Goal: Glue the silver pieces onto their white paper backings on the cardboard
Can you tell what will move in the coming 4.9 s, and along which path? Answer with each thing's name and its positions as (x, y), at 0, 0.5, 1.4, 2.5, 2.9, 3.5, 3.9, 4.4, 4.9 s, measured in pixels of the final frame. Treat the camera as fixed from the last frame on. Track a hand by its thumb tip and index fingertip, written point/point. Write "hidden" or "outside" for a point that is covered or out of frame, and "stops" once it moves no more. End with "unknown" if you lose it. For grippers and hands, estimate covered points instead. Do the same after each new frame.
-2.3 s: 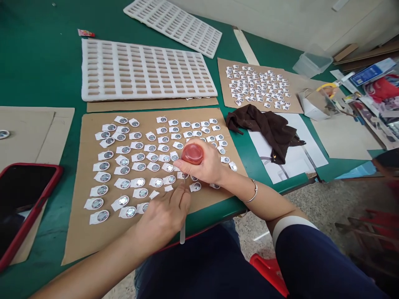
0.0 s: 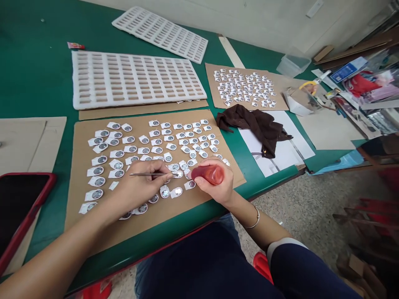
red glue squeeze bottle: (208, 174) (206, 173) (204, 179) (204, 179) (204, 180) (202, 179) (202, 179) (201, 179) (215, 102)
metal tweezers: (153, 174) (152, 175) (153, 175) (153, 175) (153, 175) (153, 175) (153, 175) (153, 175) (136, 168)
left hand: (174, 173)/(170, 179) (173, 174)/(170, 179) (173, 175)/(171, 178) (174, 175)/(170, 179) (174, 175)/(170, 179) (174, 175)/(171, 178) (174, 175)/(171, 179) (174, 175)/(171, 180) (167, 164)/(164, 163)
right hand: (195, 178)/(202, 167) (192, 179)/(200, 167) (190, 185)/(197, 170) (190, 186)/(198, 171) (190, 185)/(198, 171) (190, 186)/(196, 173) (188, 187)/(195, 172) (187, 188)/(194, 172) (227, 87)/(207, 100)

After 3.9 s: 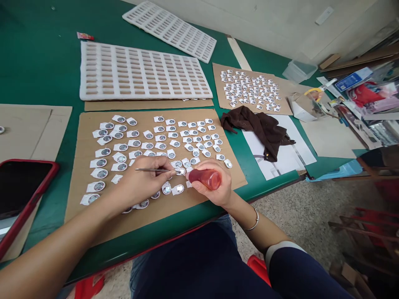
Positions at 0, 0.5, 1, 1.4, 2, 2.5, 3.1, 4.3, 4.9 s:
red glue squeeze bottle: (205, 178) (204, 177) (224, 101) (207, 119) (203, 123) (193, 132) (185, 141) stops
metal tweezers: (156, 170) (156, 170) (141, 162) (152, 171) (155, 173) (164, 178) (182, 199) stops
left hand: (177, 172)/(173, 176) (177, 172)/(173, 177) (171, 160)/(167, 159) (172, 166)/(169, 167) (173, 167)/(172, 170) (173, 172)/(176, 175) (176, 183)/(181, 183) stops
right hand: (191, 184)/(199, 170) (190, 185)/(198, 170) (238, 86)/(216, 98) (203, 105)/(199, 115) (196, 112)/(197, 120) (179, 130)/(186, 130) (167, 152)/(176, 142) stops

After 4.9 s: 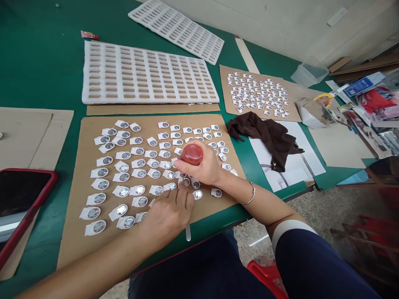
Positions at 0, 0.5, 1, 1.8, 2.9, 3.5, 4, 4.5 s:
red glue squeeze bottle: (191, 154) (192, 154) (193, 151) (193, 152) (219, 177) (212, 180) (210, 181) (210, 185)
metal tweezers: (187, 214) (188, 214) (187, 214) (184, 213) (160, 174) stops
left hand: (181, 196)/(187, 195) (183, 195)/(187, 195) (183, 195)/(186, 197) (182, 195)/(185, 203) (179, 175)/(175, 179) stops
right hand: (172, 164)/(183, 155) (174, 164)/(184, 154) (174, 160)/(185, 151) (174, 161)/(186, 151) (205, 180)/(214, 168) (199, 183)/(207, 172) (197, 185)/(205, 172) (196, 187)/(205, 176)

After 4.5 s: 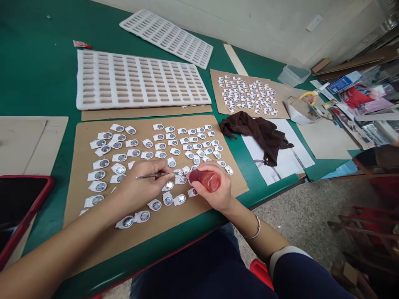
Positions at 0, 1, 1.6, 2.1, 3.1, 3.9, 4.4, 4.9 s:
red glue squeeze bottle: (204, 179) (205, 179) (204, 180) (204, 180) (201, 179) (235, 126) (231, 129) (228, 130)
metal tweezers: (156, 175) (156, 176) (157, 175) (156, 175) (156, 174) (143, 159) (144, 165) (145, 166)
left hand: (174, 174)/(170, 180) (174, 174)/(170, 179) (174, 174)/(170, 179) (174, 174)/(170, 179) (175, 174)/(171, 178) (166, 159)/(161, 161) (164, 165)/(160, 167) (167, 165)/(164, 168)
right hand: (192, 183)/(199, 171) (193, 182)/(199, 171) (193, 182)/(199, 172) (192, 183)/(198, 172) (190, 184)/(197, 171) (244, 117)/(229, 120) (237, 117)/(228, 122) (233, 120)/(225, 123)

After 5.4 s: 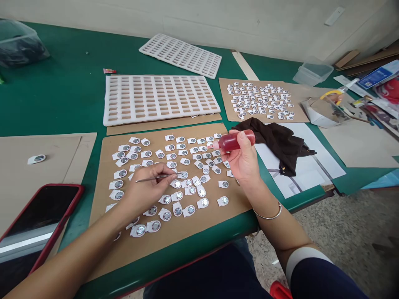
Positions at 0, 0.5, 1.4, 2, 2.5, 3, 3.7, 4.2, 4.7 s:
red glue squeeze bottle: (234, 141) (235, 140) (236, 140) (236, 141) (228, 141) (198, 150) (191, 157) stops
metal tweezers: (156, 178) (162, 182) (162, 184) (163, 183) (174, 200) (187, 208) stops
left hand: (177, 175)/(175, 177) (180, 179)/(178, 181) (178, 178)/(177, 181) (179, 178)/(178, 181) (177, 188)/(181, 192) (178, 194)/(187, 197) stops
right hand: (240, 131)/(231, 134) (244, 130)/(232, 134) (243, 130)/(230, 134) (241, 130)/(231, 134) (231, 130)/(224, 136) (184, 147)/(194, 146) (174, 161)/(186, 156) stops

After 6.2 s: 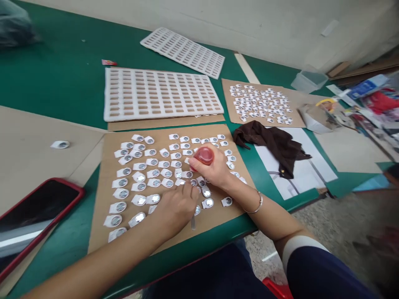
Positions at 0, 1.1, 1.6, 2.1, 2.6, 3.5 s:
red glue squeeze bottle: (203, 157) (208, 167) (224, 157) (243, 145) (240, 142) (217, 162)
metal tweezers: (193, 208) (197, 204) (197, 211) (196, 206) (165, 175) (167, 177)
left hand: (187, 192)/(193, 198) (193, 202)/(194, 192) (195, 205)/(193, 203) (186, 205)/(189, 197) (186, 173)/(181, 173) (186, 175)/(183, 177)
right hand: (189, 160)/(198, 155) (196, 165)/(204, 162) unknown

